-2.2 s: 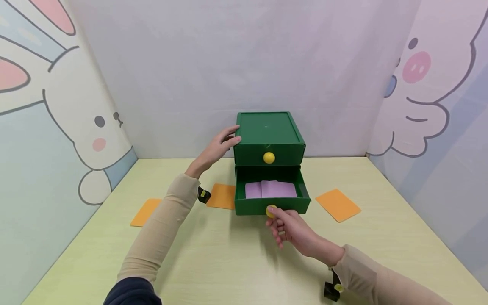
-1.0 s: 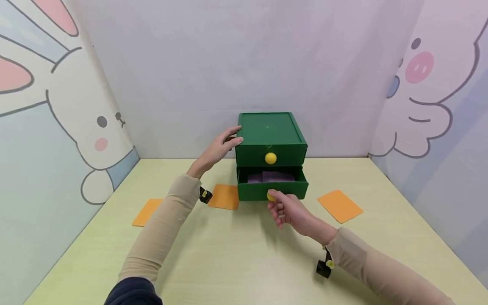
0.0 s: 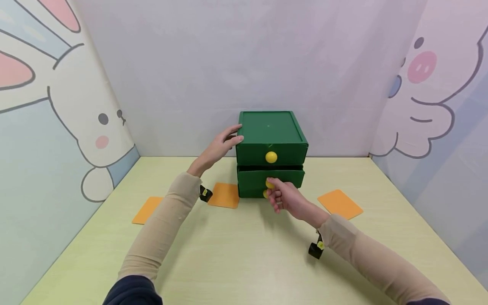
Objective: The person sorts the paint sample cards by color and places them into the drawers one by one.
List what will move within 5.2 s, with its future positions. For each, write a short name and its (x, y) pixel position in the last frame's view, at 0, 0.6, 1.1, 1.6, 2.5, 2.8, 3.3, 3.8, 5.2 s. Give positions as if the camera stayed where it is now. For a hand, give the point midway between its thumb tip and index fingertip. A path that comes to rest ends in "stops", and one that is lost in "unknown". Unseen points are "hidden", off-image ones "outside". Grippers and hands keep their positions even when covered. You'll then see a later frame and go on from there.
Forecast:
green drawer with yellow knob, for orange cards: (262, 192) (262, 192) (262, 192) (267, 191) (268, 191) (268, 194) (268, 197) (268, 201) (271, 213)
right hand: (268, 190) (267, 185) (268, 183) (268, 199) (265, 201) (265, 204) (264, 211) (265, 219) (269, 243)

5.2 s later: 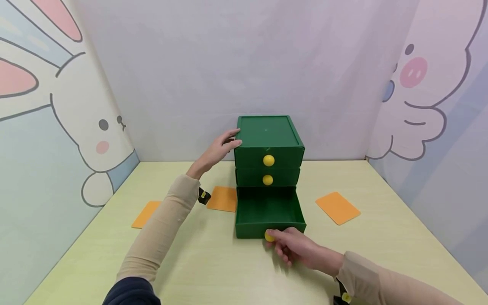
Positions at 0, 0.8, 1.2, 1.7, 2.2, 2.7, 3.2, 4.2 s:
orange paint sample card: (338, 208) (338, 208) (338, 208) (334, 206) (334, 206) (326, 199) (308, 203) (280, 208)
right hand: (267, 245) (274, 254) (318, 198) (338, 210) (338, 207) (327, 202) (310, 207) (281, 214)

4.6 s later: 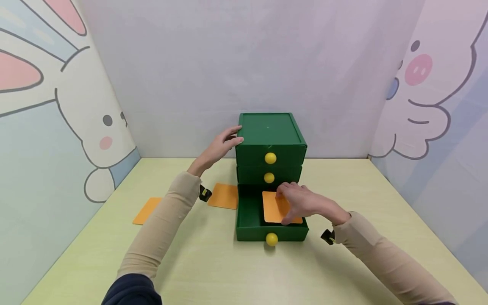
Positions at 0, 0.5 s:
right hand: (280, 212) (307, 152)

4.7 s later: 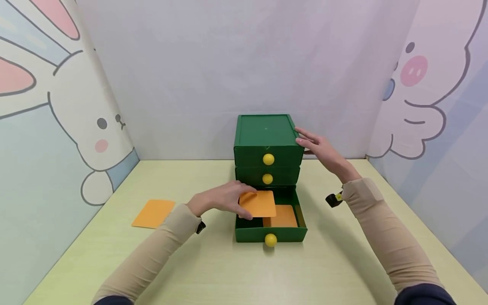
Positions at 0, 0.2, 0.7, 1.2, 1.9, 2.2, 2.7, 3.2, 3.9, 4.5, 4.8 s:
orange paint sample card: (258, 204) (259, 205) (259, 216) stops
orange paint sample card: (154, 213) (154, 213) (154, 213) (154, 213) (158, 216) (158, 216) (157, 215) (160, 211) (159, 213) (171, 208) (182, 205)
left hand: (255, 208) (256, 209) (255, 209) (202, 191) (158, 207) (156, 204) (154, 204) (160, 214) (155, 218) (171, 210) (183, 206)

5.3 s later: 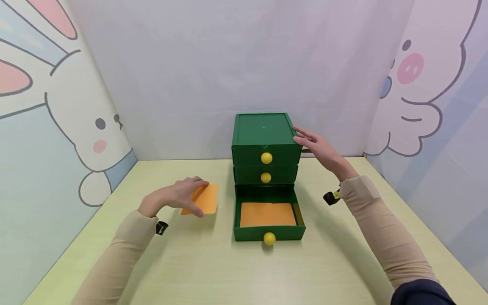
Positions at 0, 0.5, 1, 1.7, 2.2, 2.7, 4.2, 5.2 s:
green drawer with yellow knob, for orange cards: (268, 216) (268, 216) (268, 216) (268, 216) (268, 216) (268, 216) (268, 214) (267, 205)
orange paint sample card: (203, 199) (223, 198) (241, 200) (259, 202) stops
left hand: (204, 201) (224, 201) (241, 204) (261, 208) (263, 209) (269, 219) (277, 237) (273, 220)

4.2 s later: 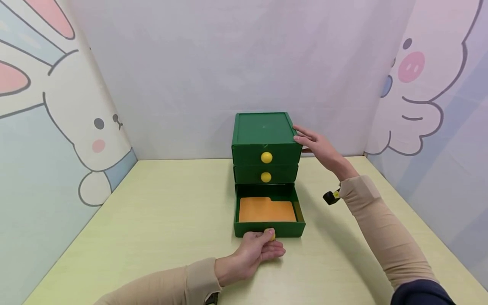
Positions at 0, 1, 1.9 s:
green drawer with yellow knob, for orange cards: (268, 213) (267, 205) (265, 195)
left hand: (277, 237) (273, 220) (271, 201)

